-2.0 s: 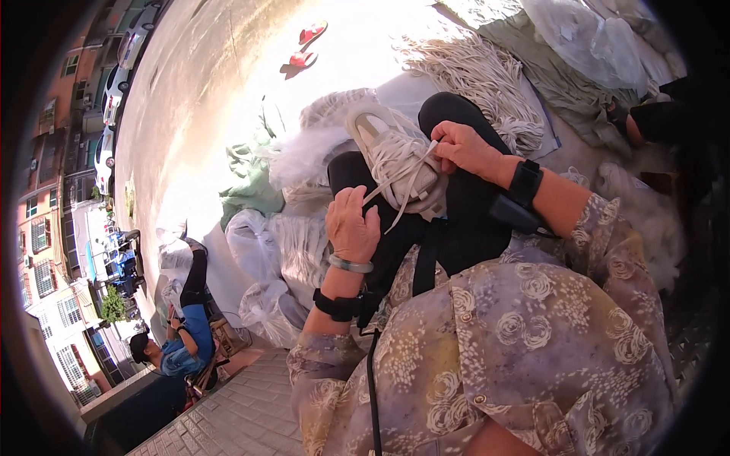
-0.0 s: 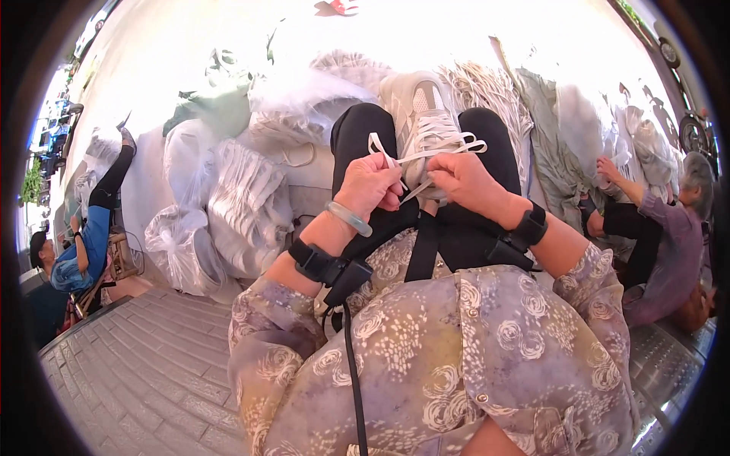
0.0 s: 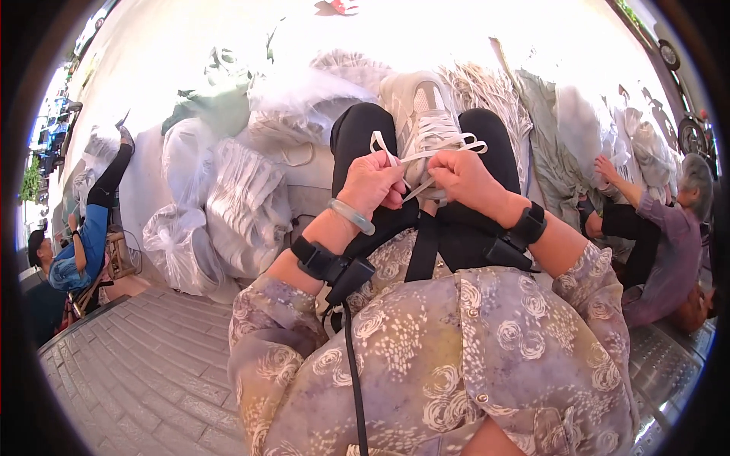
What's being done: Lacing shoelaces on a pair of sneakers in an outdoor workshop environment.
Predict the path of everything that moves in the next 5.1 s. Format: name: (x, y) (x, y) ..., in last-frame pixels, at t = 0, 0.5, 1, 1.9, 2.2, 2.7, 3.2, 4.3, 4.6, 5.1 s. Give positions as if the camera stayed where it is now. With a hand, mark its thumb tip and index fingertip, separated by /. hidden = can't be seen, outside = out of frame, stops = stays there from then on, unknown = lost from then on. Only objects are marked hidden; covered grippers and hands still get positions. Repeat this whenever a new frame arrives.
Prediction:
white sneaker upper, laced: (424, 128) (422, 127) (423, 126) (421, 125) (426, 129) (436, 134) (433, 135) (433, 135) (432, 131) (494, 109)
white shoelace: (433, 144) (441, 139) (439, 134) (435, 128) (428, 132) (430, 145) (435, 150) (453, 158) (440, 151) (522, 114)
left hand: (403, 164)/(403, 173) (409, 142)/(409, 141) (410, 146)/(407, 141) (400, 137)/(396, 131) (380, 127)/(381, 129) (399, 155)/(399, 158) (300, 176)/(301, 177) (362, 182)/(357, 173) (411, 200)/(404, 168) (386, 163)/(382, 155)
right hand: (435, 177)/(432, 178) (432, 173)/(433, 177) (433, 169)/(432, 167) (424, 162)/(424, 160) (439, 174)/(440, 169) (502, 183)/(505, 187) (500, 149)/(499, 161) (507, 169)/(511, 169) (471, 172)/(481, 164) (529, 135)/(517, 136)

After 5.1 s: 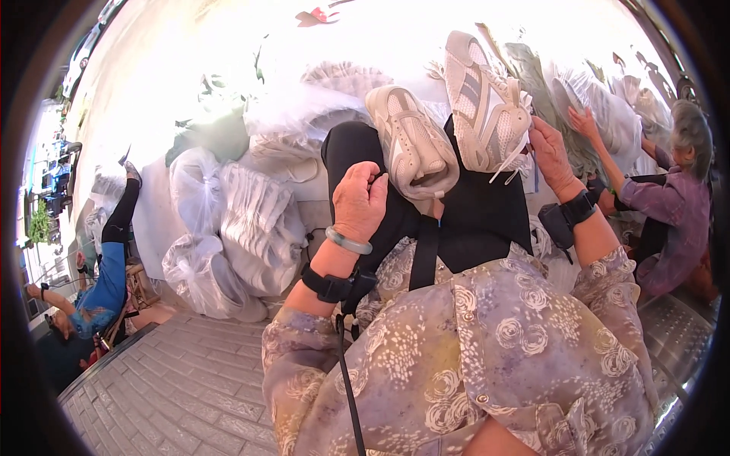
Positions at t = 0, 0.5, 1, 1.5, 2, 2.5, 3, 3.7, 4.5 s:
white sneaker upper, laced: (485, 108) (492, 116) (513, 130) (448, 196) (410, 161) (432, 182) hidden hidden hidden
white sneaker upper, unlaced: (413, 142) (414, 138) (430, 141) (336, 64) (382, 72) (401, 143) (410, 152) (398, 130) (400, 128)
white shoelace: (516, 108) (525, 114) (549, 111) (481, 175) (410, 144) hidden hidden hidden hidden
left hand: (384, 179)/(378, 172) (410, 176)/(397, 163) (383, 148)/(374, 145) (300, 65)/(305, 85) (333, 65)/(344, 87) (343, 179)/(346, 170) (373, 192)/(372, 185) (361, 153)/(353, 152) (370, 143)/(365, 139)
right hand: (525, 129)/(513, 131) (535, 141)/(521, 138) (539, 147)/(523, 138) (505, 152)/(491, 140) (449, 156)/(453, 157) (430, 149)/(439, 155) (450, 139)/(445, 145) (413, 151)/(426, 134) (426, 143)/(426, 114)

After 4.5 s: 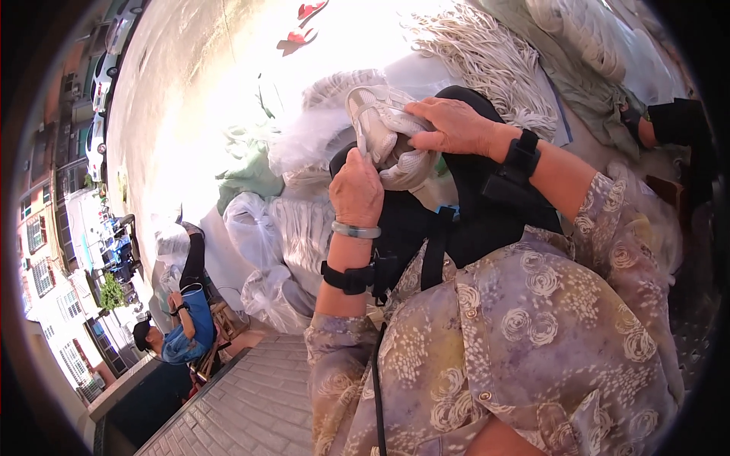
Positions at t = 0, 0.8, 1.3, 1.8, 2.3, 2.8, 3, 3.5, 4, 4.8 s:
white sneaker upper, unlaced: (390, 135) (405, 150) (405, 161) (407, 160) (412, 158) (421, 143) (423, 136) stops
white shoelace: hidden hidden hidden hidden (529, 124) (544, 126) (519, 151) (520, 108) (507, 118) (473, 125)
left hand: (367, 160)/(362, 157) (387, 197)/(383, 179) (392, 206)/(371, 174) (402, 219)/(383, 176) (402, 218)/(390, 169) (416, 194)/(400, 157) (454, 186)/(438, 139) (390, 200)/(394, 197) (423, 166)/(421, 166) (413, 190)/(419, 195)
right hand: (417, 143)/(411, 110) (437, 179)/(437, 155) (541, 122)/(541, 122) (527, 129)/(524, 129) (533, 129)/(531, 124) (553, 135)/(548, 132) (531, 171)/(524, 163) (586, 60)/(588, 55) (428, 170)/(422, 158) (531, 67)/(535, 70)

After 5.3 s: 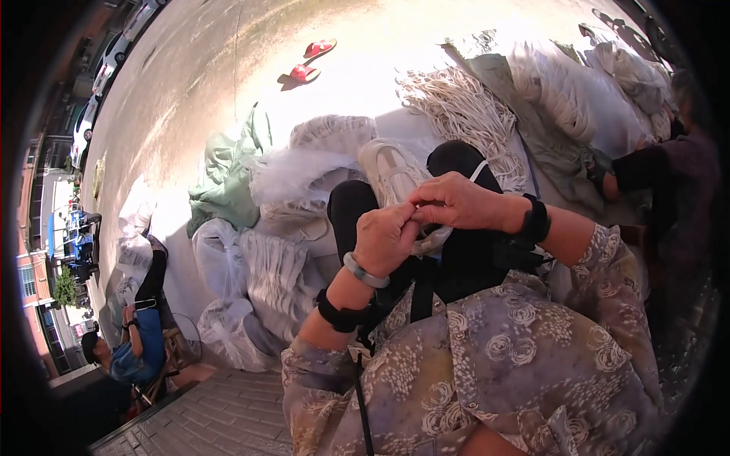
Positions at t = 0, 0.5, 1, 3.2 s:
white shoelace: (477, 171) (402, 173) (478, 165) (400, 182)
left hand: (414, 218)/(416, 212) (408, 207)/(404, 204) outside (361, 196)/(362, 188)
right hand: (420, 219)/(413, 209) (421, 177)/(417, 178) (422, 186)/(418, 184) (426, 182)/(424, 184)

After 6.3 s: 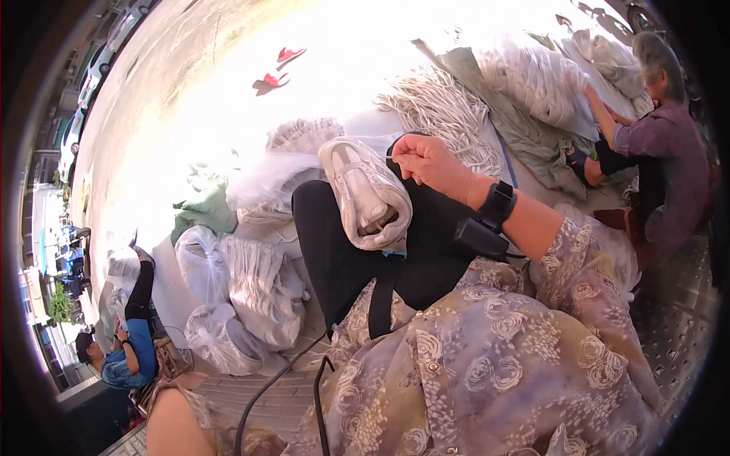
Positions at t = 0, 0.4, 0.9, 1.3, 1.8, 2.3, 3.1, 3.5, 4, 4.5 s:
white shoelace: (394, 157) (395, 160) (356, 174) (358, 177) (360, 177) (361, 178) (359, 186) (428, 153) (429, 155) (368, 186)
right hand: (395, 159)/(394, 162) (402, 161)/(402, 164) (374, 170)/(374, 171) (373, 172)/(374, 174) (376, 170)/(380, 173) (378, 171)/(381, 174) (377, 185)/(378, 188) (371, 181)/(377, 180) (375, 185)/(378, 182) (383, 183)/(382, 182)

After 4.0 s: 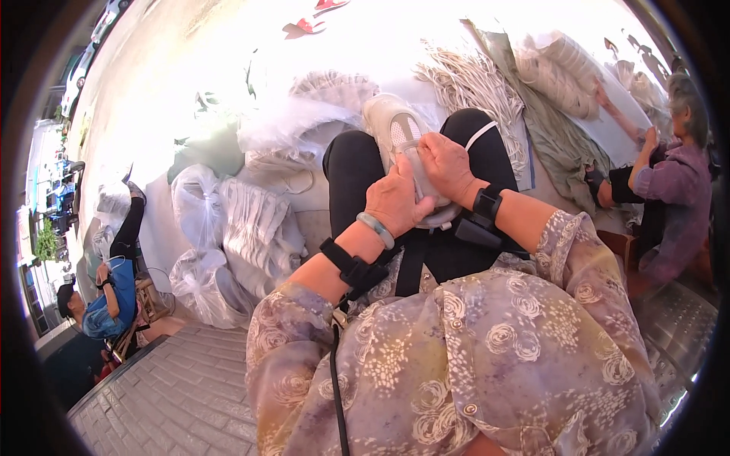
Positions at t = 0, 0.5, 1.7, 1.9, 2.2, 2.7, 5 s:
white shoelace: (479, 133) (411, 147) (402, 141) (403, 140) (364, 166) (414, 149) (392, 146)
left hand: (428, 194)/(401, 162) (401, 159)/(390, 154) (399, 152)/(392, 151) (396, 153)/(387, 152) (263, 205)/(258, 208) (380, 182)/(377, 162) (91, 229)/(98, 234)
right hand: (421, 147)/(423, 145) (427, 148)/(426, 146) (409, 150)/(408, 147) (424, 147)/(420, 143) (456, 146)/(448, 135) (459, 141)/(456, 133) unknown

